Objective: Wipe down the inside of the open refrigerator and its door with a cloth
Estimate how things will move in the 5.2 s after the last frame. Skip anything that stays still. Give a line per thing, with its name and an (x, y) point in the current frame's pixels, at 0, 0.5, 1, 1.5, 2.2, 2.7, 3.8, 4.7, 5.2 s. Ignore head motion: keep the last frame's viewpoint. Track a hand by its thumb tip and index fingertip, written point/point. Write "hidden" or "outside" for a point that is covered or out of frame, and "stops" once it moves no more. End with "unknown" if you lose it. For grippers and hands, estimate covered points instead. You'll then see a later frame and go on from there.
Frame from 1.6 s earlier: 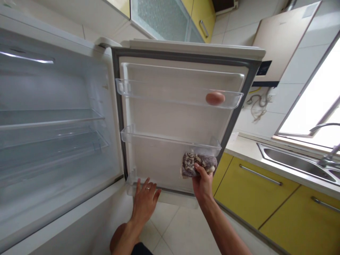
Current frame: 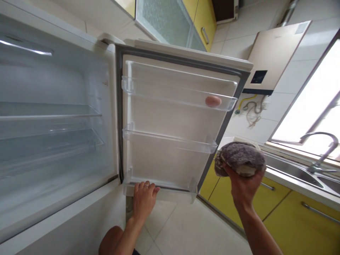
gray-purple and cream cloth: (240, 159) (161, 152) (100, 145) (93, 161) (139, 130) (172, 135) (190, 132) (137, 127) (139, 124)
right hand: (221, 162)/(253, 151) (162, 162)/(157, 148) (104, 149)/(99, 137) (110, 163)/(88, 148) (140, 134)/(132, 128) (176, 139)/(167, 135) (193, 137)/(184, 123) (129, 127)/(138, 127) (137, 116)/(138, 121)

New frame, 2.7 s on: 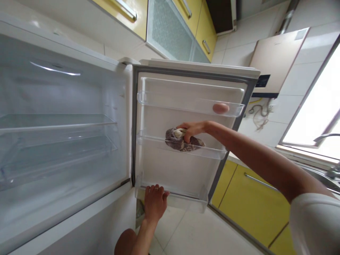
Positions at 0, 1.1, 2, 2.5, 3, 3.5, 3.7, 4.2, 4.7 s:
gray-purple and cream cloth: (183, 140) (198, 136) (151, 132) (153, 130) (170, 125) (209, 132) (239, 136) (236, 171) (244, 176)
right hand: (187, 142)/(178, 139) (202, 140)/(193, 128) (144, 133)/(151, 132) (151, 123)/(152, 127) (167, 129)/(170, 120) (212, 139)/(205, 123) (240, 145)/(240, 124) (234, 175)/(240, 156) (238, 187)/(257, 165)

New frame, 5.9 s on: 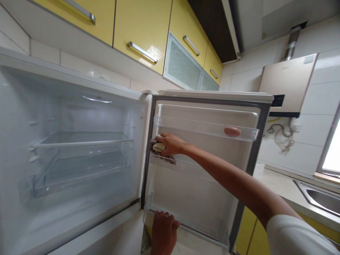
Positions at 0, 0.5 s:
gray-purple and cream cloth: (161, 149) (169, 155)
right hand: (161, 154)/(157, 145) (176, 164)/(166, 155)

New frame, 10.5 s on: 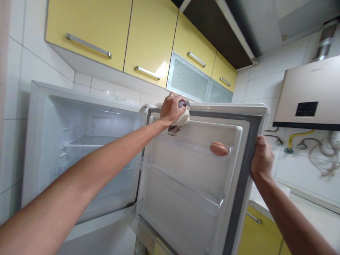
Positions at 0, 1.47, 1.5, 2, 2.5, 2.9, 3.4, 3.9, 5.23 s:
gray-purple and cream cloth: (180, 116) (84, 170) (82, 175) (51, 241) outside (54, 246) (64, 229) (119, 185) hidden
left hand: (181, 105)/(184, 102) (73, 166)/(68, 162) (72, 172)/(67, 168) (35, 234)/(30, 238) (30, 249)/(32, 251) (38, 246)/(49, 244) (35, 239)/(54, 228) (38, 247)/(30, 244) (29, 241)/(34, 242)

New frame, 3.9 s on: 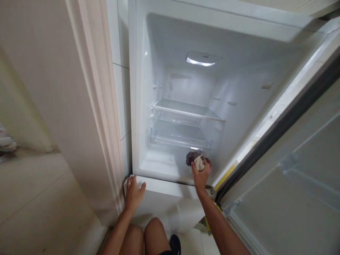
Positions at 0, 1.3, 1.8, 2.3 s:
gray-purple and cream cloth: (198, 160) hidden hidden (152, 163)
left hand: (142, 182)/(138, 175) (137, 172)/(139, 174) stops

